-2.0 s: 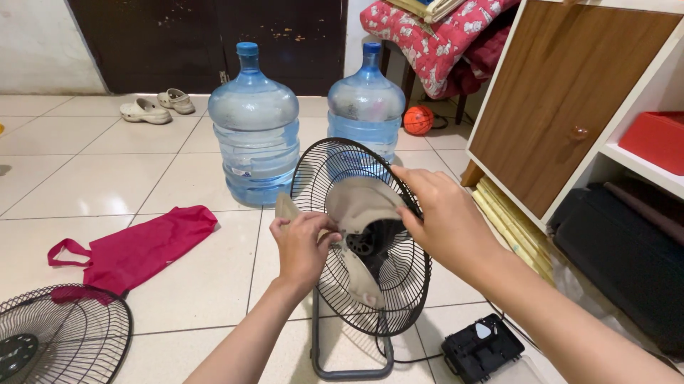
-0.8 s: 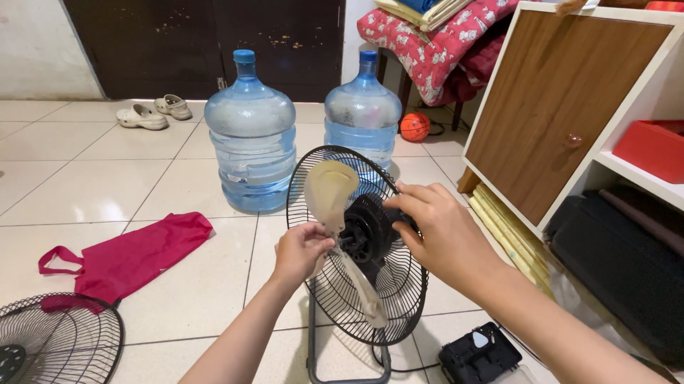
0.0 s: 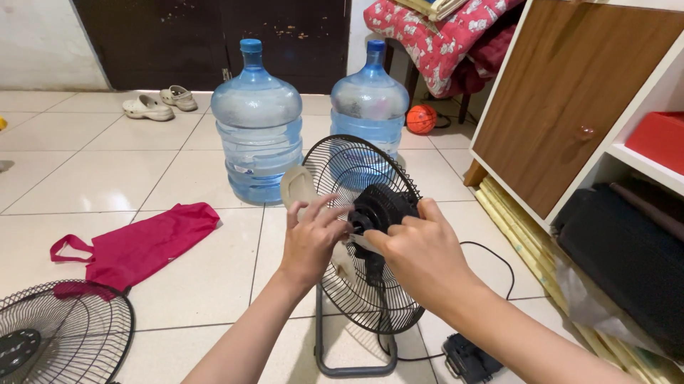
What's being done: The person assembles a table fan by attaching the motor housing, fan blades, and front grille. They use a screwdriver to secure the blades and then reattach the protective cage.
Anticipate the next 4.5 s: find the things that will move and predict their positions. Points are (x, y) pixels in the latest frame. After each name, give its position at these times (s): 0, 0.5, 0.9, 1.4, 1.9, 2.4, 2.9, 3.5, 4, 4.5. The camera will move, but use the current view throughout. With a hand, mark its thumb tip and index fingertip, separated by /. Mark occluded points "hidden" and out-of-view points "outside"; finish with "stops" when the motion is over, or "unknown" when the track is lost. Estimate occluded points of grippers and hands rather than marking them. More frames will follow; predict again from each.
beige three-blade fan propeller: (346, 235) (340, 237) (345, 225) (350, 226) (345, 228) (344, 229) (350, 229) stops
left hand: (342, 235)/(348, 227) (328, 239)/(294, 225) (346, 233)/(343, 230) (350, 232)/(348, 228) (345, 233)/(339, 230) (344, 233)/(340, 229) (348, 234)/(347, 235) (349, 231)/(348, 229) (358, 229)/(354, 229) (353, 231)/(355, 231)
right hand: (394, 246)/(373, 235) (393, 258)/(363, 241) (393, 238)/(371, 222) (398, 238)/(377, 226) (392, 243)/(378, 229) (388, 240)/(377, 228) (409, 251)/(373, 232) (437, 166)/(436, 160) (416, 183)/(404, 196) (415, 191)/(407, 197)

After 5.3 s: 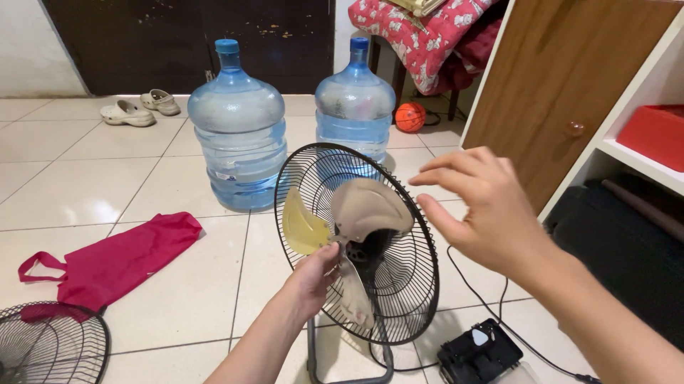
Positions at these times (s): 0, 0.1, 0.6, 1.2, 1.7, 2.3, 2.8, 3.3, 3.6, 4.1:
tiny metal screw: hidden hidden hidden hidden hidden hidden hidden (524, 289) (533, 303) hidden
left hand: (335, 244)/(344, 245) (335, 245)/(342, 244) (323, 238)/(333, 247) (321, 284)/(330, 288) outside outside outside (519, 289)/(519, 291) (523, 303)/(520, 303) (491, 322)/(489, 322)
right hand: (423, 203)/(419, 187) (417, 214)/(413, 192) (510, 268)/(505, 262) outside outside outside (522, 343)/(521, 338) (535, 291)/(533, 277) (544, 304)/(548, 281) outside/(504, 380)

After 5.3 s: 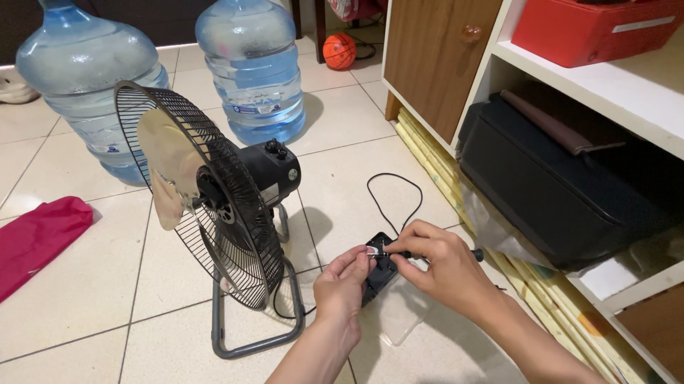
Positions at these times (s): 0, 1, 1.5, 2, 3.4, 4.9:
beige three-blade fan propeller: (190, 202) (190, 202) (190, 202) (216, 199) (220, 199) (221, 198)
black and silver screwdriver: (427, 255) (422, 241) (288, 246) (198, 251) (212, 225) (205, 221)
tiny metal screw: (372, 254) (369, 207) hidden hidden hidden hidden
left hand: (364, 255)/(365, 249) (377, 215)/(362, 201) (127, 212)/(133, 203) (204, 208)/(230, 217) (212, 205)/(224, 212) (213, 205)/(225, 209)
right hand: (396, 261)/(389, 250) (393, 231)/(389, 218) (212, 195)/(225, 176) (168, 248)/(182, 232) (201, 222)/(212, 211) (197, 218)/(206, 209)

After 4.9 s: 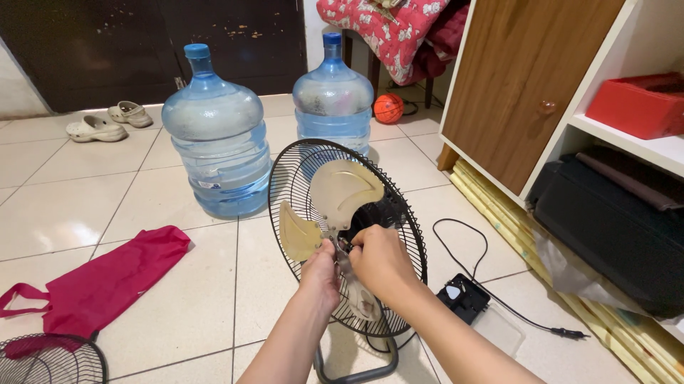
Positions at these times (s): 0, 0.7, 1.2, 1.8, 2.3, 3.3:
right hand: (356, 250)/(356, 242) (354, 249)/(353, 245) (348, 247)/(351, 242) (349, 251)/(357, 251) (350, 247)/(347, 256) (348, 249)/(342, 255)

